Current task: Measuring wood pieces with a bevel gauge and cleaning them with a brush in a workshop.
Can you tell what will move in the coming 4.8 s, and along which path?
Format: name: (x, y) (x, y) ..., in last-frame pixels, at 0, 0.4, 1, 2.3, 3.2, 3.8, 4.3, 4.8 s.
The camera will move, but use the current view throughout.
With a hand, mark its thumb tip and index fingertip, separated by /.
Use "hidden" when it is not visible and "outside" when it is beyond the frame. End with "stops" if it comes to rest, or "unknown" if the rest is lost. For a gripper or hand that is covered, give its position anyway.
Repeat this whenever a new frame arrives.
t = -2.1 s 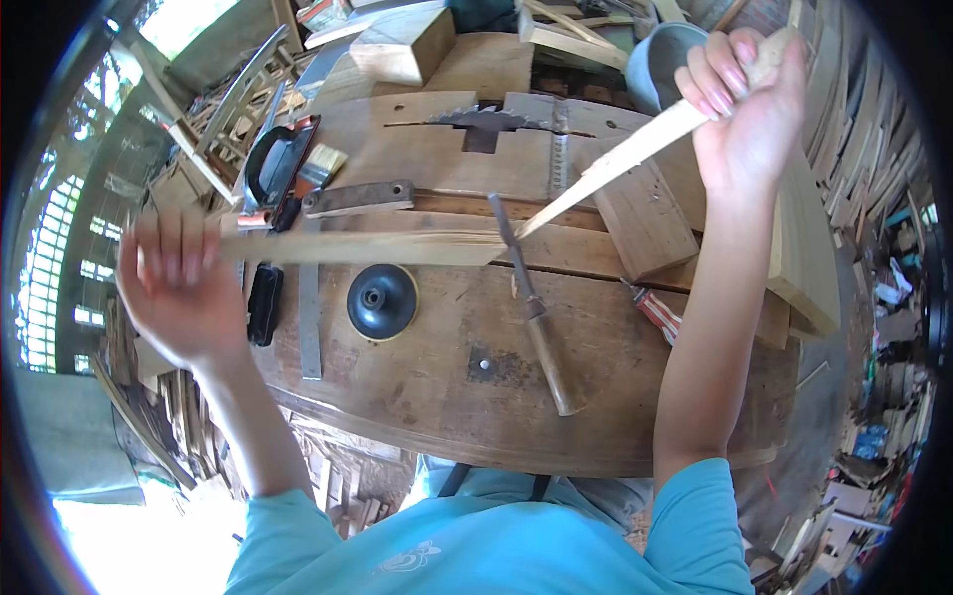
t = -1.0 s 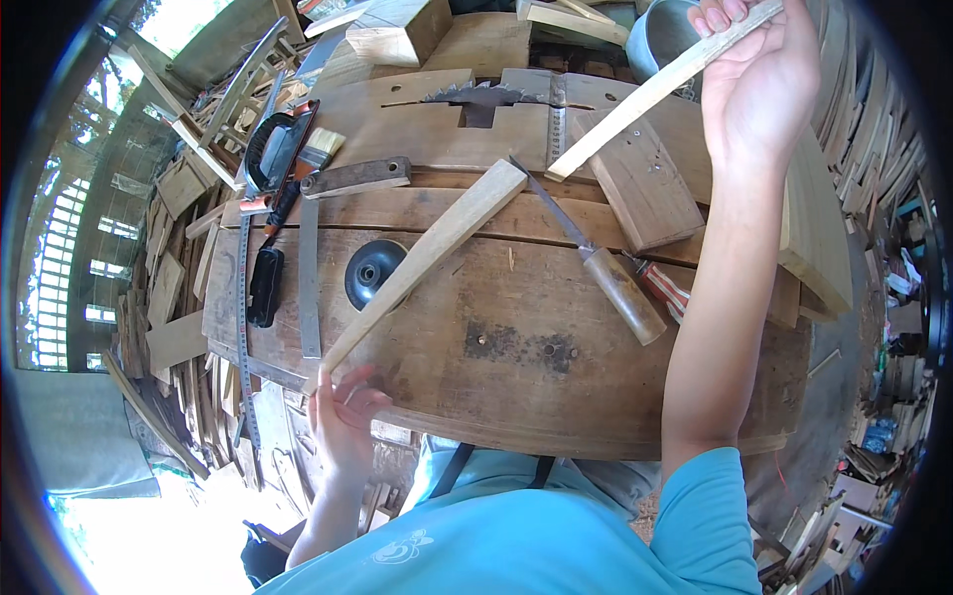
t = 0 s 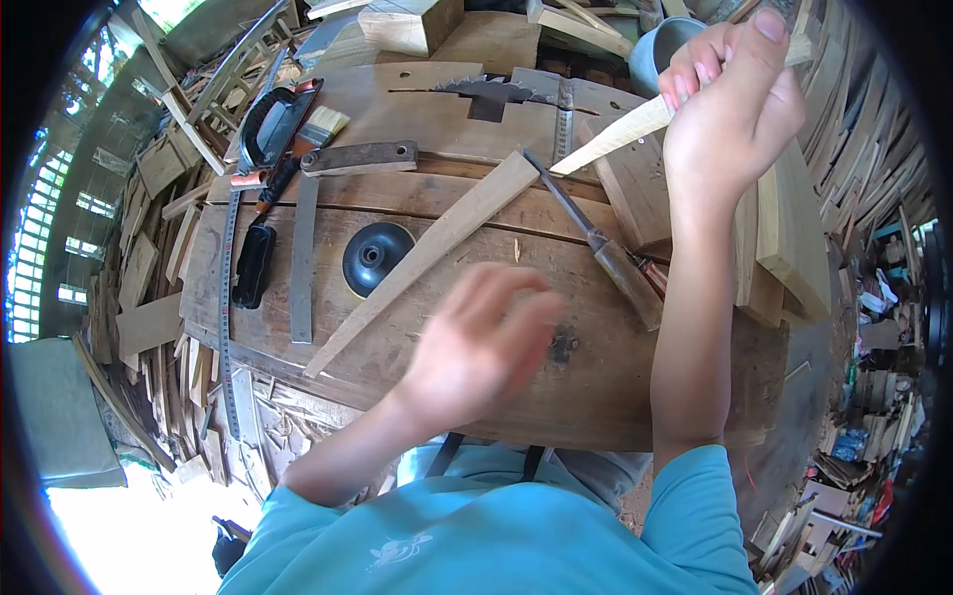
pale splintered wood strip: (670, 109) (662, 93) (653, 101) (619, 201) (585, 277) (566, 300) (629, 118) (582, 85)
wooden-handled chisel: (597, 241) (597, 246) (550, 243) (499, 217) stops
left hand: (534, 329)/(560, 299) (613, 312)/(624, 267) (571, 309)/(563, 277) (525, 279)/(521, 246) stops
right hand: (787, 30)/(732, 87) outside/(704, 53) outside/(688, 54) (736, 172)/(700, 236) (675, 361)/(628, 364) (605, 392)/(596, 387) (718, 16)/(699, 75) outside/(635, 31)

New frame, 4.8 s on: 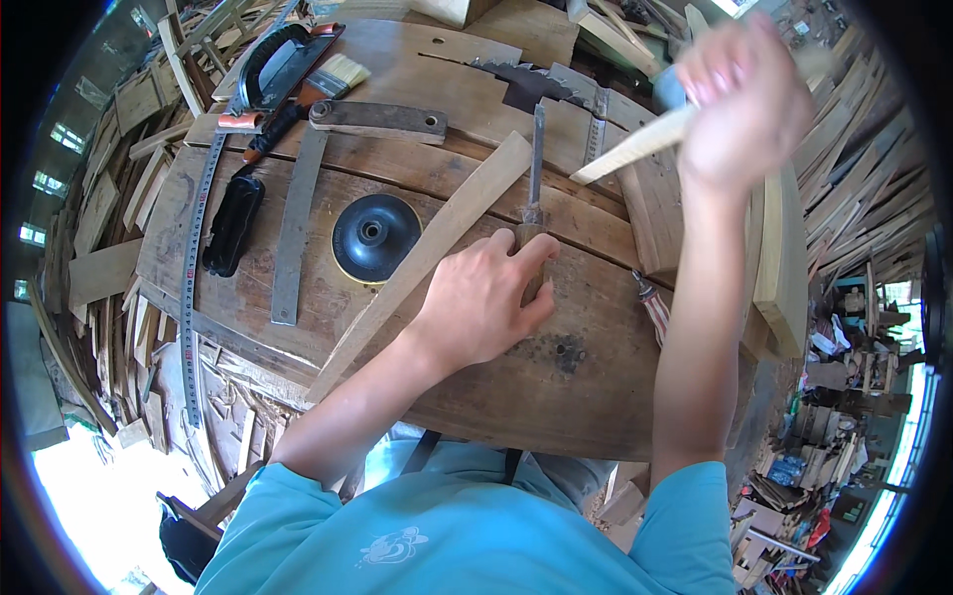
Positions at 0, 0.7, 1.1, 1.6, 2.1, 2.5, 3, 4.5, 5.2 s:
pale splintered wood strip: (685, 122) (733, 202) (725, 193) (727, 107) (722, 93) (705, 69) (694, 73) (712, 111) (697, 157)
right hand: (786, 51)/(753, 98) (906, 239)/(884, 270) (885, 225)/(871, 245) (824, 85)/(797, 109) (798, 46)/(776, 75) (759, 7)/(749, 36) (744, 3)/(736, 30) (769, 63)/(740, 96) (745, 128)/(716, 169)

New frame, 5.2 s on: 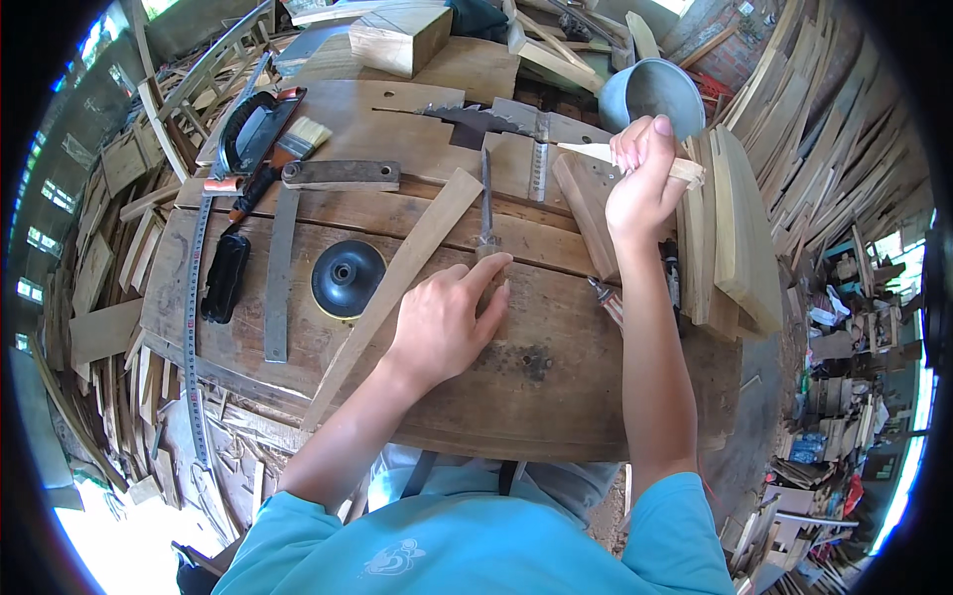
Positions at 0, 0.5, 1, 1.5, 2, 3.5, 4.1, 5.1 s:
pale splintered wood strip: (622, 158) (629, 96) (595, 108) (584, 125) (621, 73) (635, 329) (525, 306) (518, 249)
left hand: (500, 293)/(501, 258) (502, 294)/(502, 259) (502, 298)/(502, 261) (505, 302)/(505, 261) (503, 301)/(503, 260) (522, 375)/(490, 368) (355, 336)/(352, 359) (267, 228)/(329, 203)
right hand: (663, 118)/(644, 165) (667, 21)/(649, 59) outside/(646, 20) outside outside/(660, 3) (806, 263)/(792, 301) (692, 240)/(691, 278) (650, 276)/(636, 303)

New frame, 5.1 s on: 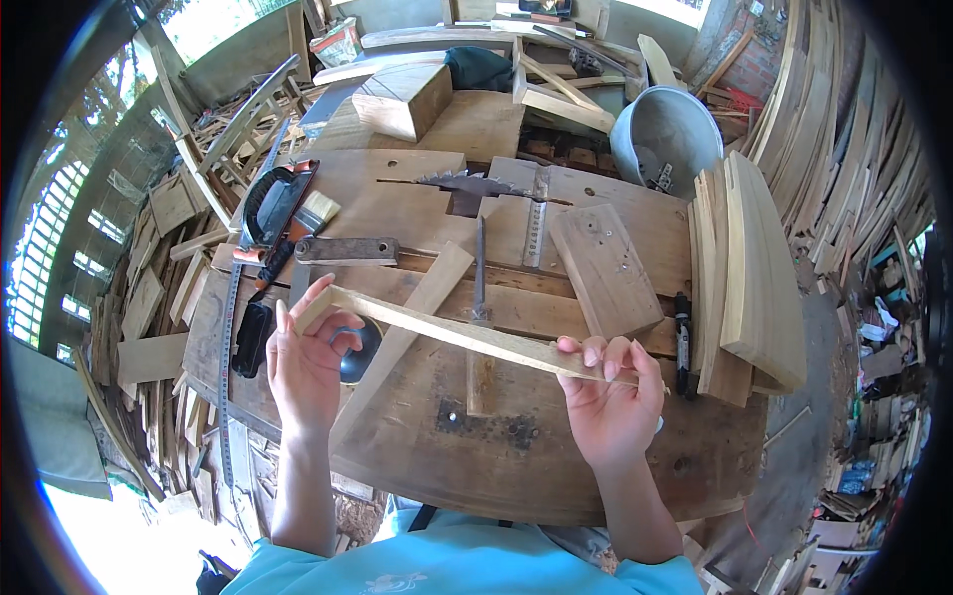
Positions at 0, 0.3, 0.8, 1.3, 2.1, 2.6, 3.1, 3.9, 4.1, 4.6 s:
pale splintered wood strip: (469, 338) (468, 343) (464, 356) (459, 360) (411, 115) (446, 124) (440, 135) stops
rectangular wood block with screws: (606, 268) (606, 268) (606, 268) (606, 268) (606, 268) (606, 268) (606, 268) (602, 265) (598, 267) (581, 290)
left hand: (269, 312)/(323, 287) (283, 337)/(322, 291) (323, 318)/(311, 302) (300, 330)/(332, 313) (389, 145)/(391, 119) (410, 164)/(433, 146) (384, 196)/(411, 156) (388, 390)/(391, 348) (388, 388)/(393, 350) (417, 407)/(420, 362)
right hand: (636, 345)/(614, 378) (632, 343)/(612, 381) (621, 348)/(600, 382) (614, 349)/(592, 384) (602, 341)/(568, 337) (588, 349)/(566, 352) (577, 351)/(568, 355) (597, 316)/(626, 261) (592, 318)/(624, 260) (561, 345)/(606, 285)

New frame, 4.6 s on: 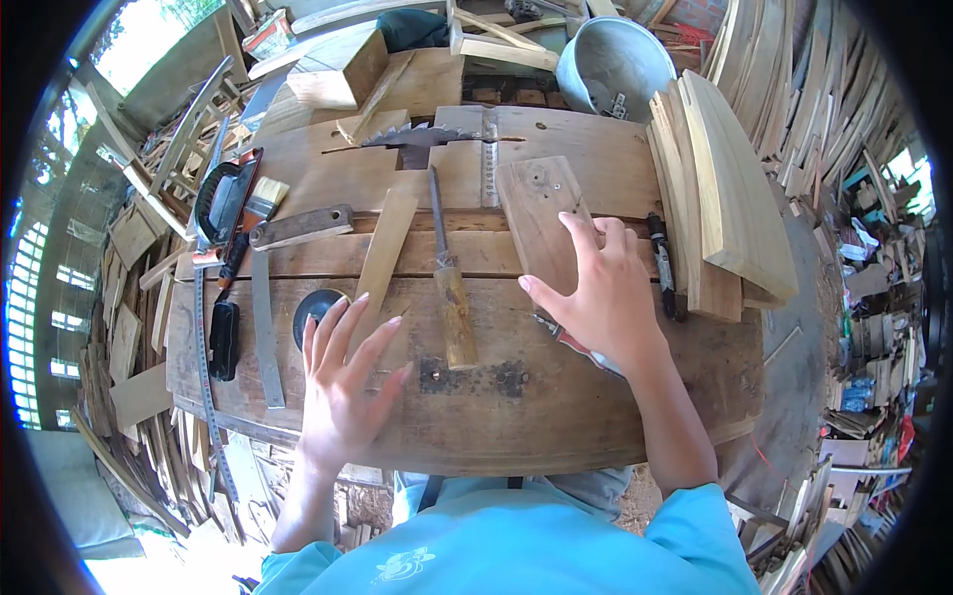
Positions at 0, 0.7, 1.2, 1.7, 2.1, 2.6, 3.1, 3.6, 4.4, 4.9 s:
wooden-handled chisel: (445, 263) (440, 265) (416, 248) stops
rectangular wood block with screws: (546, 223) (547, 224) (531, 226) (526, 221) (525, 221) (526, 222) (527, 221) (525, 221) (526, 219) (528, 258)
stars-and-stripes screwdriver: (582, 345) (582, 345) (582, 345) (582, 345) (582, 345) (582, 345) (582, 345) (582, 345) (590, 353) (651, 337)
left hand: (399, 374)/(392, 326) (464, 375)/(469, 323) (413, 349)/(406, 296) (540, 301)/(499, 223) (559, 291)/(508, 209) (556, 288)/(503, 208) (550, 290)/(504, 205) (542, 290)/(501, 205) (536, 284)/(493, 207) (537, 332)/(491, 251)
right hand: (536, 283)/(572, 214) (539, 300)/(579, 196) (534, 303)/(563, 203) (539, 299)/(554, 208) (553, 296)/(552, 212) unknown

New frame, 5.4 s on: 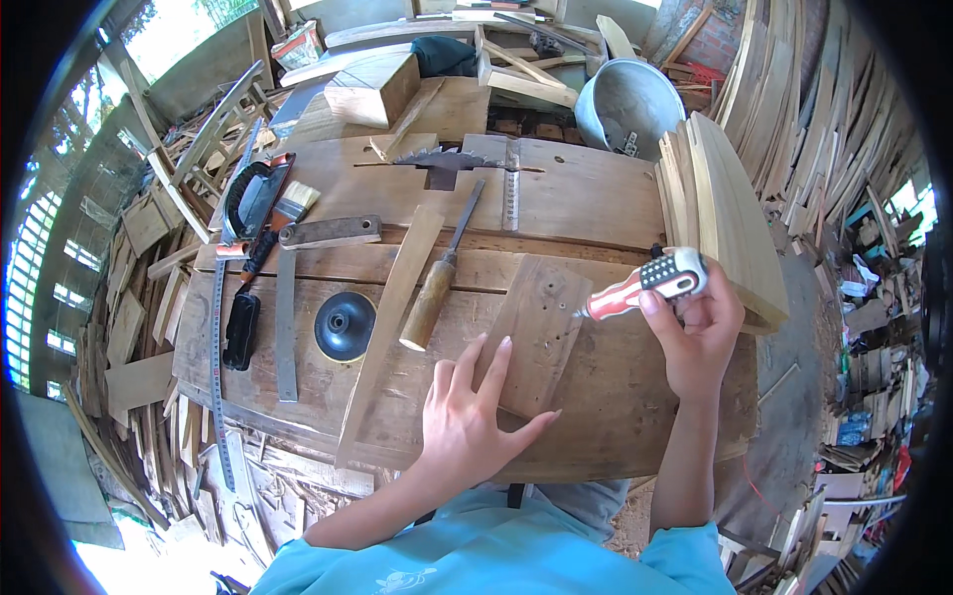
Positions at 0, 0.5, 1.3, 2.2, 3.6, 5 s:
stars-and-stripes screwdriver: (640, 289) (625, 245) (628, 243) (596, 236) (594, 256) (597, 227)
left hand: (545, 418)/(503, 343) (551, 423)/(528, 343) (561, 411)/(543, 329) (559, 414)/(543, 331) (608, 276)/(623, 231) (617, 239)/(597, 209)
right hand: (642, 294)/(666, 255) (640, 229)/(642, 208) (684, 212)/(631, 209) (632, 211)/(580, 229) (543, 296)/(549, 248) (574, 277)/(582, 257)

